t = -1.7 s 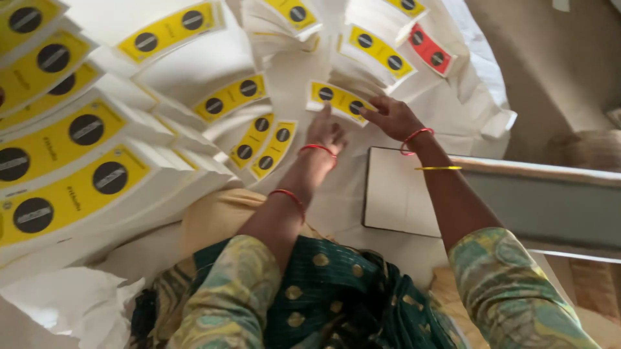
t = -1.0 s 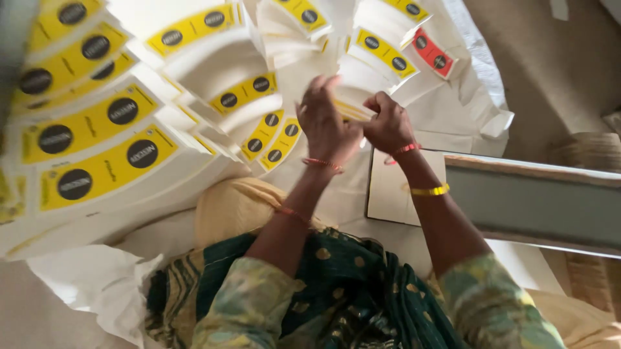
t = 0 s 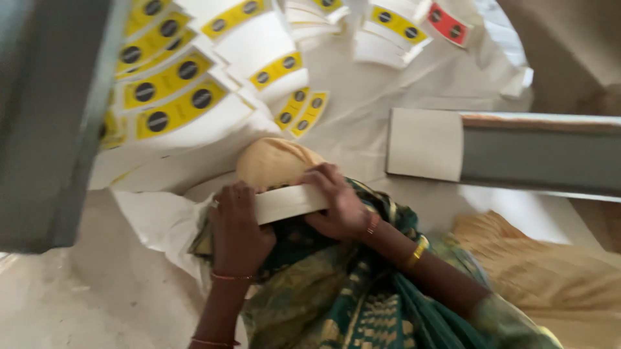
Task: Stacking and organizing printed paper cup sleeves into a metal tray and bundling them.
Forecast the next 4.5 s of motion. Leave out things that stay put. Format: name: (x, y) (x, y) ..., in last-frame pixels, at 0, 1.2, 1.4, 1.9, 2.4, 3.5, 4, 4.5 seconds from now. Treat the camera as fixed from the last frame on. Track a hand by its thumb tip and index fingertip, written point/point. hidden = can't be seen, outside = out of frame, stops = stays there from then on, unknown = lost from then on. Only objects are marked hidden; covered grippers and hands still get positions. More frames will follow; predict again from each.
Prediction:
stack of yellow printed cup sleeves: (287, 203) (270, 197) (263, 182) (269, 196) (262, 207) (329, 214) (490, 147) (473, 141)
left hand: (257, 222)/(254, 190) (272, 208)/(257, 181) (262, 202)/(247, 169) (261, 204)/(251, 177) (276, 214)/(243, 196) (299, 216)/(300, 183) (272, 236)/(265, 230) unknown
right hand: (307, 216)/(295, 183) (283, 213)/(266, 178) (270, 198)/(256, 161) (282, 204)/(261, 175) (251, 241)/(232, 164) (348, 234)/(332, 179) (480, 163)/(506, 163) (460, 158)/(485, 163)

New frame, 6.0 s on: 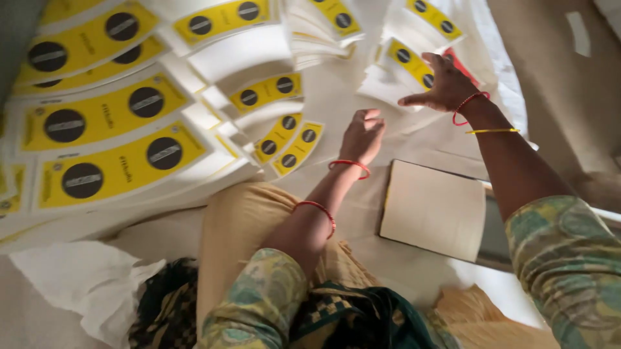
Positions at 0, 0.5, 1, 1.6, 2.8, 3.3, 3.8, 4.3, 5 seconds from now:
thick stack of yellow printed cup sleeves: (412, 68) (406, 70) (406, 84) (308, 240) (313, 259) (312, 249) (327, 290) (313, 278) (310, 311)
left hand: (381, 120)/(374, 111) (379, 112)/(374, 108) (372, 88)/(379, 99) (295, 261)/(266, 179) (308, 279)/(291, 243) (290, 269)/(286, 237) (293, 298)/(294, 270) (298, 289)/(295, 249) (318, 285)/(295, 245)
right hand: (402, 100)/(425, 53) (397, 104)/(416, 53) (403, 124)/(427, 64) (343, 261)/(333, 185) (418, 297)/(440, 251) outside outside (307, 292)/(318, 230) (328, 327)/(316, 270)

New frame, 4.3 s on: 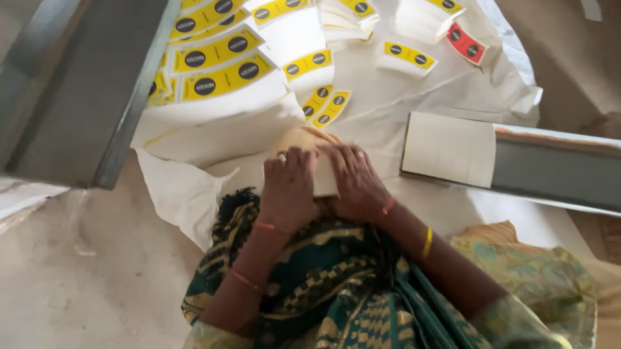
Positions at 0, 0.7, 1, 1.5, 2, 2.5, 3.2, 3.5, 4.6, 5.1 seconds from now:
thick stack of yellow printed cup sleeves: (323, 174) (316, 165) (323, 164) (319, 160) (316, 160) (313, 155) (324, 164) (340, 168) (535, 167) (543, 169)
left hand: (316, 197)/(310, 159) (326, 173)/(307, 139) (326, 184)/(305, 146) (325, 184)/(302, 145) (322, 182)/(301, 145) (326, 178)/(301, 139) (328, 188)/(313, 145) (325, 182)/(328, 150) (392, 115)/(395, 106) (501, 184)/(499, 181)
right hand: (322, 199)/(325, 142) (331, 185)/(315, 123) (315, 187)/(363, 105) (323, 187)/(341, 121) (312, 195)/(339, 115) (308, 185)/(301, 109) (321, 185)/(322, 135) (343, 188)/(343, 138) (520, 178)/(561, 182) (529, 178)/(569, 185)

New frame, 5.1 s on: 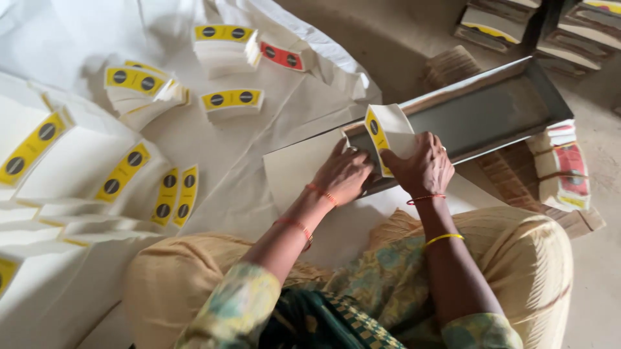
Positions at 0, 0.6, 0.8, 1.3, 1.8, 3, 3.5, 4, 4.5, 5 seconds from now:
thick stack of yellow printed cup sleeves: (390, 138) (374, 141) (369, 143) (364, 151) (365, 153) hidden hidden hidden hidden hidden
left hand: (364, 173)/(362, 170) (345, 137)/(351, 132) (329, 122)/(336, 112) (332, 127)/(336, 119) (338, 130)/(337, 120) (356, 163)/(328, 131) (357, 155)/(322, 126) (381, 154)/(354, 122) (354, 158)/(323, 130) (289, 160)/(263, 144)
right hand: (384, 154)/(417, 141) (374, 160)/(401, 149) (367, 163)/(394, 150) (366, 164)/(390, 154) (375, 160)/(387, 163) (392, 150)/(388, 153) (385, 152)/(385, 150) (390, 144)/(384, 151) (386, 139)/(375, 160) (381, 146)/(377, 163)

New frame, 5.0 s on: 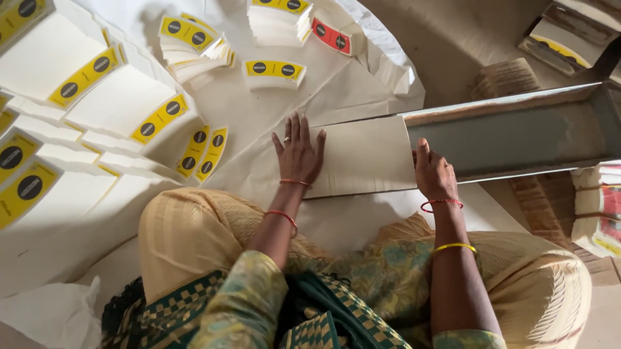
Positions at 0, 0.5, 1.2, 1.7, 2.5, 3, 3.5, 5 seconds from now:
thin stack of yellow printed cup sleeves: (274, 73) (274, 73) (274, 73) (274, 73) (265, 89) (256, 106) (201, 244) (143, 275)
left hand: (326, 135)/(303, 114) (328, 144)/(309, 121) (334, 149)/(321, 123) (219, 103)/(219, 102) (194, 104)/(195, 102) (185, 103)/(165, 88) (195, 265)/(173, 232) (193, 259)/(172, 234)
right hand: (422, 138)/(412, 155) (420, 144)/(420, 145) (414, 153)/(415, 144) (334, 99)/(339, 93) (259, 95)/(264, 82) (256, 126)/(252, 97) (199, 272)/(175, 226) (121, 348)/(81, 290)

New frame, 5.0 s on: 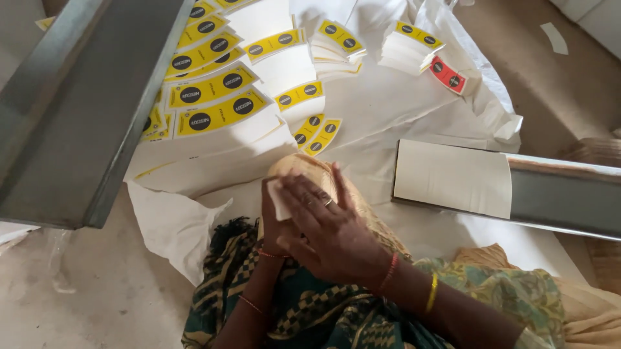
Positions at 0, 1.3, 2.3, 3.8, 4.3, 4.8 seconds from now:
thin stack of yellow printed cup sleeves: (281, 199) (328, 198) (541, 184) hidden hidden hidden
left hand: (310, 207)/(293, 181) (329, 211)/(317, 186) (391, 148)/(391, 135) (388, 114)/(386, 110) stops
right hand: (293, 235)/(299, 174) (326, 218)/(333, 181) (532, 195)/(559, 198) (494, 152)/(511, 134) (397, 72)/(409, 31) (398, 68)/(408, 34)

